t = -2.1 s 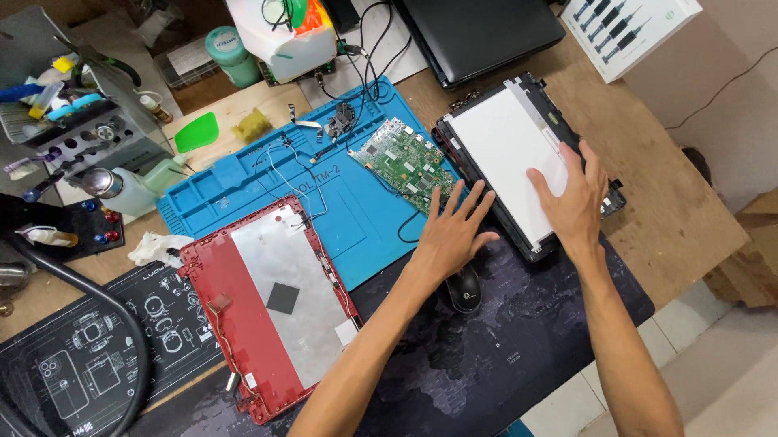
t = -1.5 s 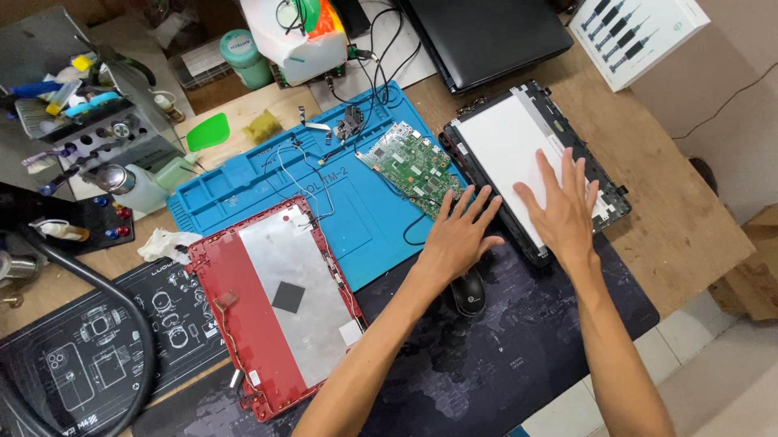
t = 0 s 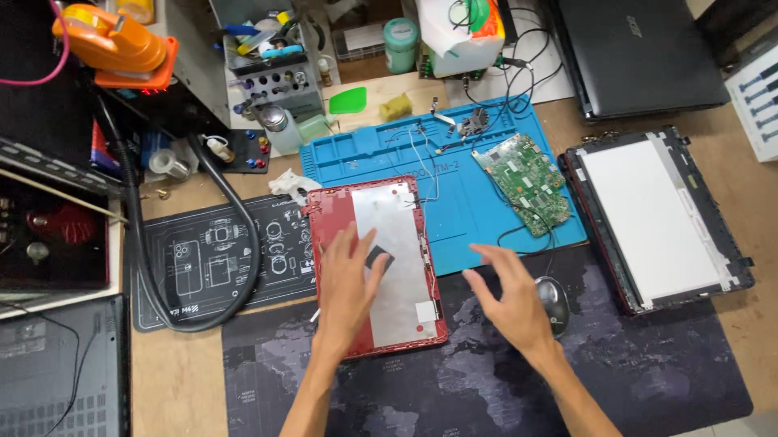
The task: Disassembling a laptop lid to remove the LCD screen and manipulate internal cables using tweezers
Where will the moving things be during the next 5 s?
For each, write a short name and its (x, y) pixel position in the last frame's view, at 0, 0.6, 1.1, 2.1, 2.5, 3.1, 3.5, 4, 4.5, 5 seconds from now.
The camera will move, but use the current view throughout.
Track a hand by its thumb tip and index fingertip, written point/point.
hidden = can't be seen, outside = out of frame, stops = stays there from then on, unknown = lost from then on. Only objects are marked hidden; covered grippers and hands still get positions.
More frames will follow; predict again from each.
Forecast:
red laptop lid with silver foil lining: (376, 267) (372, 268) (360, 274) stops
metal tweezers: hidden hidden hidden hidden hidden hidden hidden (351, 168) (394, 217) (387, 201)
left hand: (386, 256)/(374, 229) (325, 280)/(309, 252) (320, 269)/(312, 234) (356, 235)/(363, 220) (298, 237)/(301, 220) (288, 234)/(299, 221) stops
right hand: (465, 276)/(468, 248) (412, 284)/(421, 252) (417, 214)/(449, 178) (433, 287)/(430, 265) (439, 260)/(435, 240) (295, 120)/(291, 92) (281, 87)/(282, 82) (346, 125)/(337, 120) (390, 206)/(377, 199) (371, 212)/(368, 197)

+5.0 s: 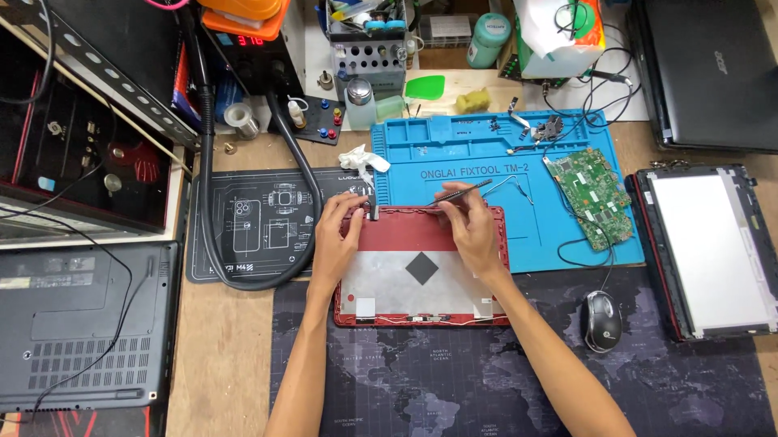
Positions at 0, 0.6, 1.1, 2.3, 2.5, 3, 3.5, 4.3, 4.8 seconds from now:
metal tweezers: (459, 194) (449, 201) (455, 199) (420, 199) (422, 206) (413, 192) (411, 201) (407, 212) (410, 218)
left hand: (360, 211)/(368, 198) (360, 210)/(369, 199) (360, 211)/(368, 199) (358, 210)/(367, 196) (354, 209)/(368, 198) (352, 221)/(370, 206) (349, 226)/(372, 199) stops
right hand: (441, 203)/(440, 187) (435, 206)/(438, 201) (437, 205)/(441, 199) (408, 206)/(409, 201) (402, 216)/(406, 210) (398, 200)/(400, 192) (392, 207)/(396, 201) (390, 212)/(389, 213) (390, 220)/(392, 217)

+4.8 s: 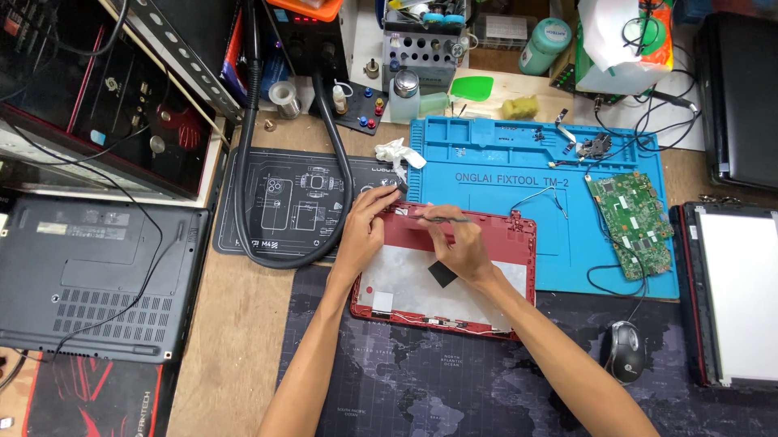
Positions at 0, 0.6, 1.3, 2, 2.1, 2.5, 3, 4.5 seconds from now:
red laptop lid with silver foil lining: (444, 271) (444, 271) (444, 269) (445, 268) (445, 268) (444, 269) (446, 269) (441, 324)
metal tweezers: (441, 218) (442, 221) (427, 207) (428, 213) (424, 214) (430, 215) (466, 204) (525, 234)
left hand: (373, 220)/(402, 194) (372, 222)/(391, 209) (366, 236)/(376, 208) (366, 235)/(375, 206) (365, 235)/(374, 206) (366, 235)/(375, 207) (368, 249)/(376, 224) (437, 248)/(456, 225)
right hand: (421, 218)/(423, 215) (419, 219)/(428, 215) (405, 208)/(412, 205) (406, 212)/(408, 211) (399, 216)/(402, 215) (405, 212)/(411, 213) (448, 211)/(451, 203) (509, 232)/(515, 227)

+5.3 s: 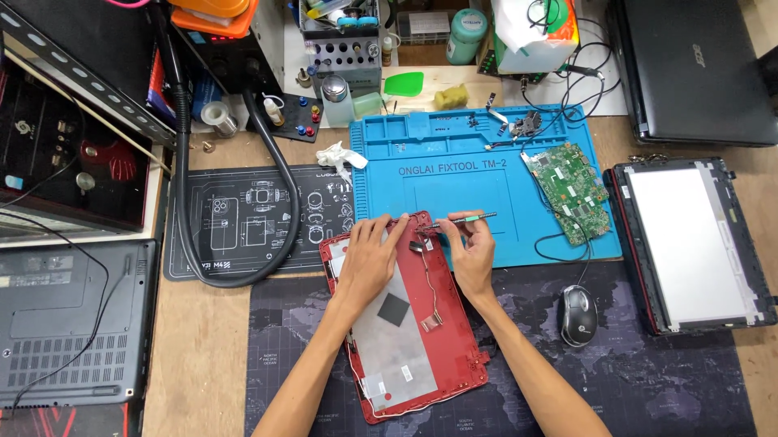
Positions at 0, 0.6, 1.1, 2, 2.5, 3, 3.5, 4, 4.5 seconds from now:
metal tweezers: (461, 220) (481, 216) (446, 211) (444, 217) (460, 213) (458, 209) (462, 210) (476, 196) (475, 198)
left hand: (392, 243)/(407, 220) (392, 243)/(407, 219) (391, 242)/(406, 218) (392, 244)/(406, 220) (393, 239)/(399, 219) (377, 244)/(385, 221) (351, 252)/(355, 232) (372, 221)/(363, 242) (377, 223)/(366, 243)
right hand: (443, 221)/(447, 219) (469, 213)/(477, 209) (440, 213)/(438, 205) (437, 218)/(435, 216) (447, 214)/(446, 215) (444, 208)/(446, 203) (445, 214)/(448, 208) (469, 200)/(467, 185) (467, 201)/(465, 188)

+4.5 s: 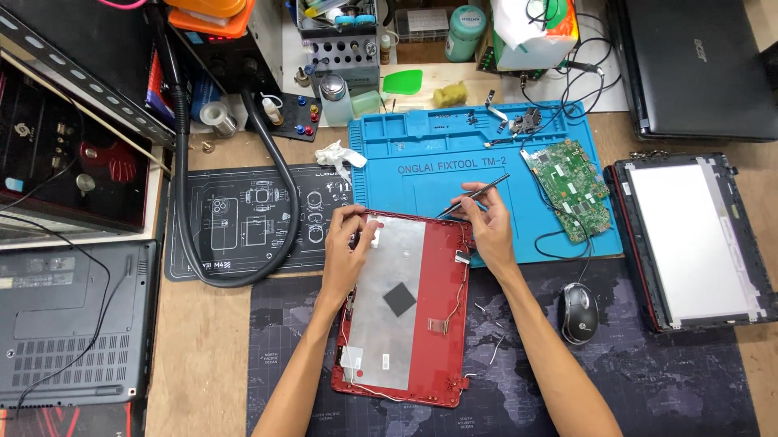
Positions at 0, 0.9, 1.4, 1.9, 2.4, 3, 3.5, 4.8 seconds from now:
metal tweezers: (474, 195) (469, 202) (470, 202) (466, 189) (429, 209) (426, 213) (431, 211) (437, 214)
left hand: (376, 221)/(365, 241) (376, 222)/(367, 241) (376, 222)/(368, 240) (375, 221)/(368, 238) (374, 220)/(368, 237) (374, 220)/(368, 237) (371, 219)/(369, 235) (353, 227)/(361, 205)
right hand: (466, 199)/(464, 186) (463, 203)/(463, 198) (463, 204)/(463, 200) (454, 190)/(454, 184) (417, 214)/(415, 208) (416, 216)/(415, 211) (419, 212)/(417, 211) (422, 213)/(420, 214)

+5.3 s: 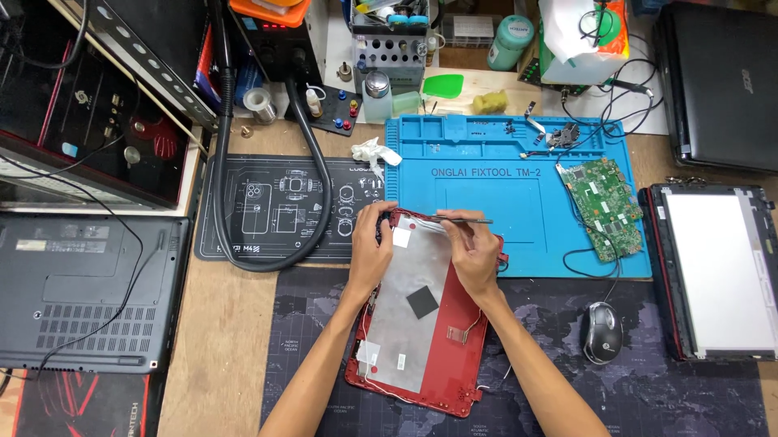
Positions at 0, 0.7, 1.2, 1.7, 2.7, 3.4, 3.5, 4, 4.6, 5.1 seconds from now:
red laptop lid with silver foil lining: (423, 311) (422, 310) (422, 310) (423, 311) (428, 310) (417, 278) (420, 278) (405, 284) stops
metal tweezers: (461, 220) (438, 214) (442, 219) (465, 215) (545, 248) (539, 272) (529, 282) (524, 237) (515, 238) (515, 238)
left hand: (383, 223)/(397, 206) (385, 223)/(397, 207) (382, 224)/(398, 207) (378, 224)/(396, 206) (386, 274)/(388, 248) (411, 217)/(431, 192) (422, 216)/(444, 196) (442, 241)/(463, 217) (450, 281)/(450, 249) (449, 281)/(450, 249)
right hand: (445, 219)/(445, 216) (430, 215)/(429, 213) (434, 220)/(434, 219) (450, 214)/(449, 213) (532, 244)/(536, 241) (528, 268)/(528, 263) (521, 282)/(522, 272) (509, 238)/(508, 233) (501, 239)/(500, 236) (504, 237)/(502, 239)

